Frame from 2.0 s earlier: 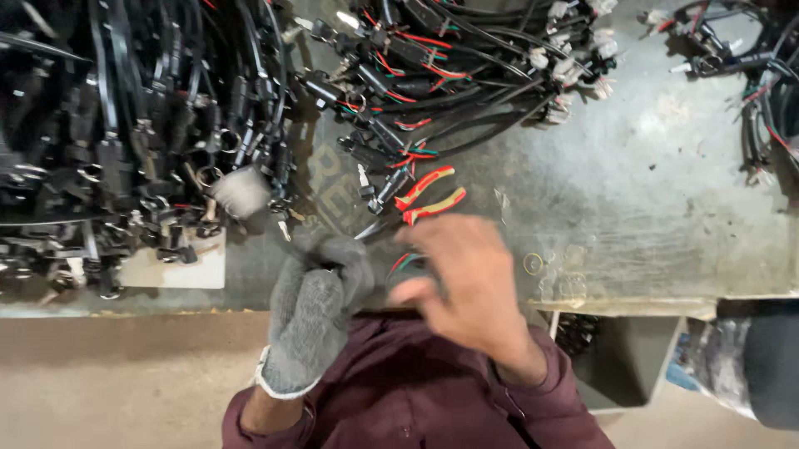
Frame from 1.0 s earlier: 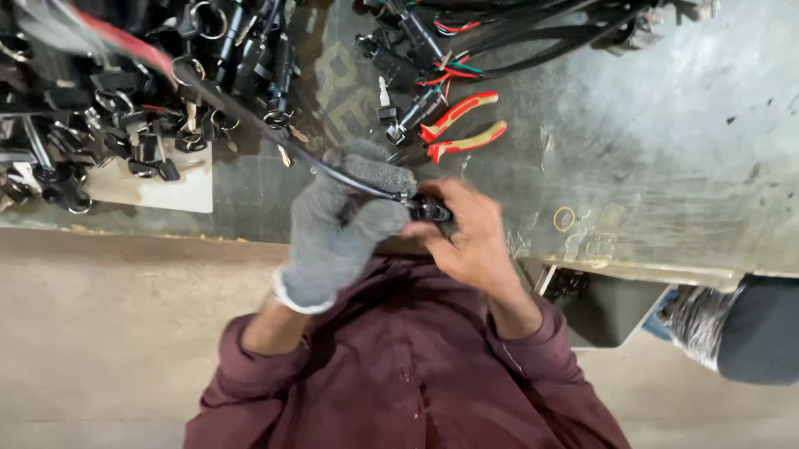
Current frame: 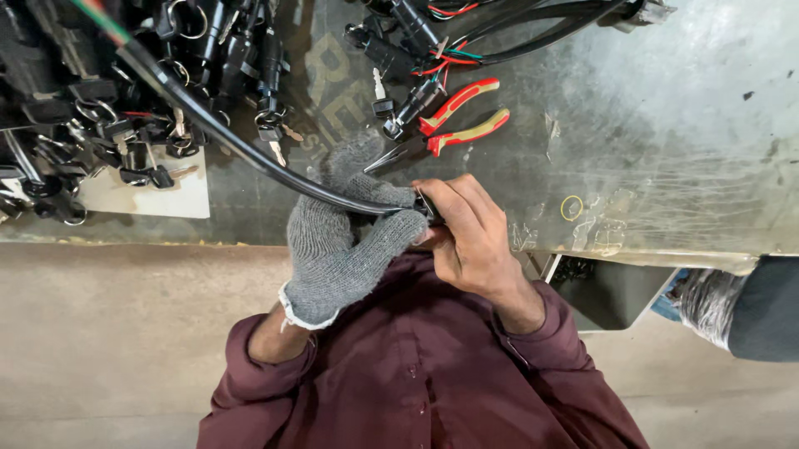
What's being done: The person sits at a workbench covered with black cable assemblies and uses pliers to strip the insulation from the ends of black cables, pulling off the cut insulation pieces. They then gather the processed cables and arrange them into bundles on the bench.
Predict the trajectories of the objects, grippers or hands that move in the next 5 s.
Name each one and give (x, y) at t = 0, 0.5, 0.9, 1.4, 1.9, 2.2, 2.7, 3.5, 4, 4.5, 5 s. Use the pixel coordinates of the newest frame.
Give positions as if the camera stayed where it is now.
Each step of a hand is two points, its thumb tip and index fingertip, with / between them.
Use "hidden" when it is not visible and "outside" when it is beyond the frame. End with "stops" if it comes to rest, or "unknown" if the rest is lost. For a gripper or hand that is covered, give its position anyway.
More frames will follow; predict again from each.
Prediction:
red and yellow pliers: (442, 130) (442, 130) (442, 130) (442, 130) (529, 174) (434, 206) (435, 204) (446, 218) (442, 221) (459, 165) (477, 147)
black ignition switch cable: (243, 150) (345, 72) (325, 192) (336, 78) (492, 101) (525, 176) (482, 152) (492, 110) (523, 220) hidden hidden
left hand: (418, 222)/(395, 193) (424, 224)/(416, 178) (421, 285)/(434, 245) (392, 202)/(388, 154) (404, 231)/(421, 210) (392, 258)/(407, 214) (394, 249)/(393, 178) (389, 233)/(395, 186) (424, 310)/(439, 221) (281, 169)/(226, 119) (443, 191)/(410, 89)
right hand: (429, 224)/(424, 184) (427, 219)/(420, 215) (421, 261)/(387, 227) (399, 230)/(419, 159) (480, 192)/(476, 163) (422, 200)/(437, 179) (402, 190)/(441, 181) (427, 226)/(449, 203) (410, 232)/(435, 211) (439, 184)/(464, 136) (540, 138)/(527, 132)

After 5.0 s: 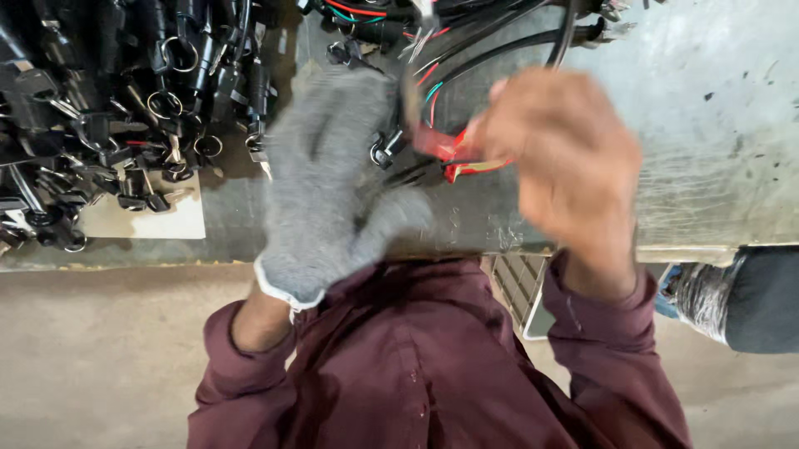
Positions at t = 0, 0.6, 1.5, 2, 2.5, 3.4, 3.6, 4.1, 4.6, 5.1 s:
red and yellow pliers: (454, 160) (454, 160) (454, 160) (454, 160) (454, 160) (454, 160) (454, 160) (464, 157) (491, 200) (438, 218)
black ignition switch cable: (531, 94) (341, 336) (583, 340) (291, 167) (216, 209) (286, 152) (239, 269) (292, 83) (479, 104) (453, 152)
left hand: (424, 200)/(386, 107) (406, 238)/(424, 216) (496, 358)/(499, 341) (401, 236)/(402, 203) (410, 240)/(389, 215) (433, 268)/(442, 231) (435, 279)/(440, 253) (369, 188)/(385, 175) (399, 235)/(423, 210) (365, 251)/(379, 209)
right hand: (511, 146)/(497, 141) (402, 339)/(380, 342) (721, 358)/(691, 358) (413, 241)/(396, 201) (426, 226)/(414, 194) (433, 243)/(403, 203) (439, 270)/(404, 224) (418, 237)/(438, 159) (457, 209)/(450, 183) (401, 215)/(434, 192)

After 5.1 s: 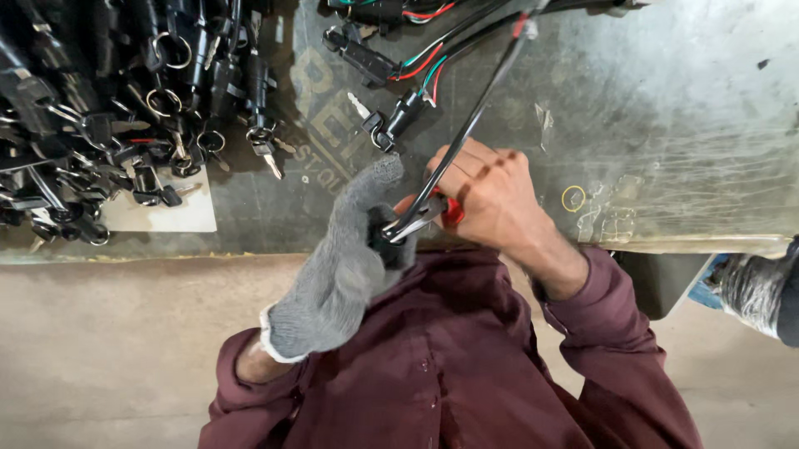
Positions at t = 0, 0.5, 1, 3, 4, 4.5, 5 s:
red and yellow pliers: (444, 210) (444, 212) (441, 226) (496, 135) stops
black ignition switch cable: (459, 140) (454, 107) (486, 101) hidden hidden hidden hidden
black ignition switch cable: (481, 17) (481, 17) (481, 17) (435, 55) (318, 233) (571, 323) (400, 127)
left hand: (367, 245)/(383, 201) (412, 244)/(387, 190) (407, 241)/(392, 190) (393, 161)/(398, 144) (351, 235)/(340, 209) (482, 331)/(460, 286) (381, 228)/(416, 206)
right hand: (408, 206)/(441, 182) (426, 221)/(446, 196) (417, 240)/(441, 209) unknown

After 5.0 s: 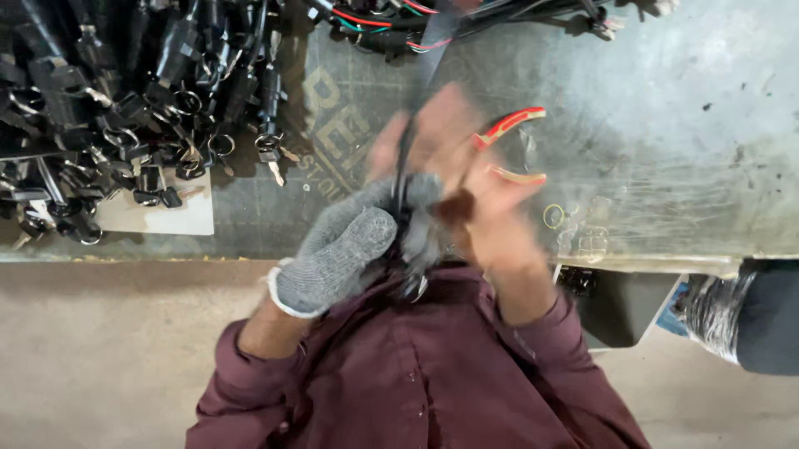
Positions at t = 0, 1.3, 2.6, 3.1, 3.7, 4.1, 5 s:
red and yellow pliers: (487, 155) (487, 155) (486, 163) (444, 204) (437, 213) (450, 227) (432, 221)
black ignition switch cable: (409, 131) (306, 139) (439, 123) (490, 130) (455, 100) (490, 114) (526, 181)
left hand: (383, 227)/(414, 211) (406, 214)/(381, 177) (399, 202)/(407, 182) (385, 254)/(405, 205) (415, 255)/(388, 182) (404, 244)/(388, 192) (413, 294)/(425, 219)
right hand: (481, 159)/(469, 104) (418, 221)/(412, 216) (460, 189)/(496, 141) (416, 208)/(434, 188) (422, 218)/(425, 189) (426, 224)/(451, 210) (384, 233)/(424, 216)

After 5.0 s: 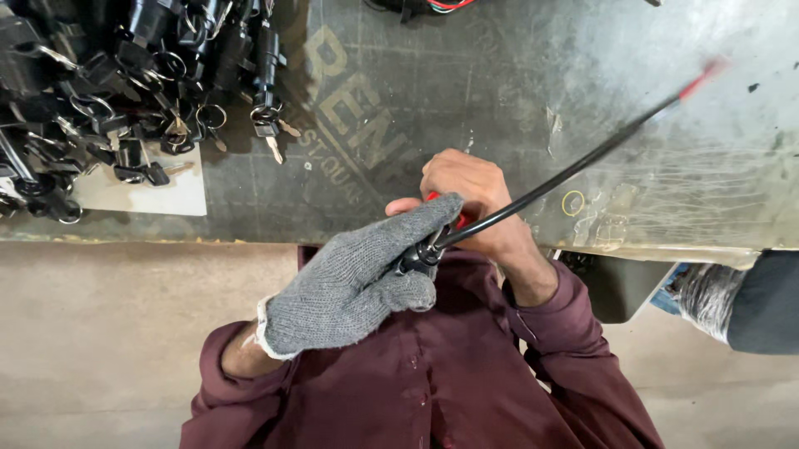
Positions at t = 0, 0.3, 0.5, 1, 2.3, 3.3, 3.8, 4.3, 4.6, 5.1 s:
red and yellow pliers: (447, 210) (447, 195) (465, 134) (476, 123) stops
black ignition switch cable: (562, 175) (513, 100) hidden hidden hidden hidden hidden hidden hidden hidden
black ignition switch cable: hidden hidden hidden (484, 26) (334, 219) (455, 135) (245, 189) (245, 139) (269, 102) (254, 213)
left hand: (426, 290)/(441, 209) (397, 221)/(382, 146) (245, 168)/(142, 87) (382, 133)/(340, 44) (306, 239)/(324, 228) (396, 217)/(435, 209) (422, 220)/(407, 184) (423, 222)/(421, 177) (434, 228)/(431, 183) (427, 247)/(430, 224)
right hand: (392, 219)/(437, 202) (429, 194)/(444, 165) (438, 143)/(473, 81) (504, 43)/(486, 24) (394, 275)/(390, 260) (637, 99)/(554, 97) (431, 212)/(435, 172) (438, 212)/(430, 178) (435, 219)/(418, 210) (426, 239)/(388, 214)

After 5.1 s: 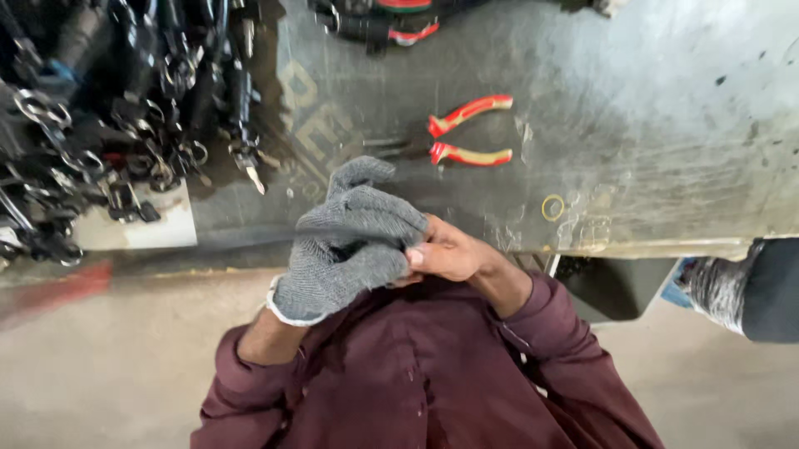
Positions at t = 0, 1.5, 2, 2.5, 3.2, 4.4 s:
red and yellow pliers: (447, 138) (426, 212) (426, 226) (434, 231) (427, 234) (452, 127)
black ignition switch cable: (237, 242) (449, 161) (460, 109) (476, 108) (495, 174) hidden
left hand: (403, 264)/(404, 241) (395, 286)/(374, 198) (415, 269)/(381, 200) (388, 245)/(380, 201) (421, 315)/(415, 225) (376, 173)/(342, 104)
right hand: (410, 253)/(374, 231) (393, 213)/(420, 193) (405, 232)/(415, 210) (415, 247)/(435, 218) (394, 248)/(426, 221) unknown

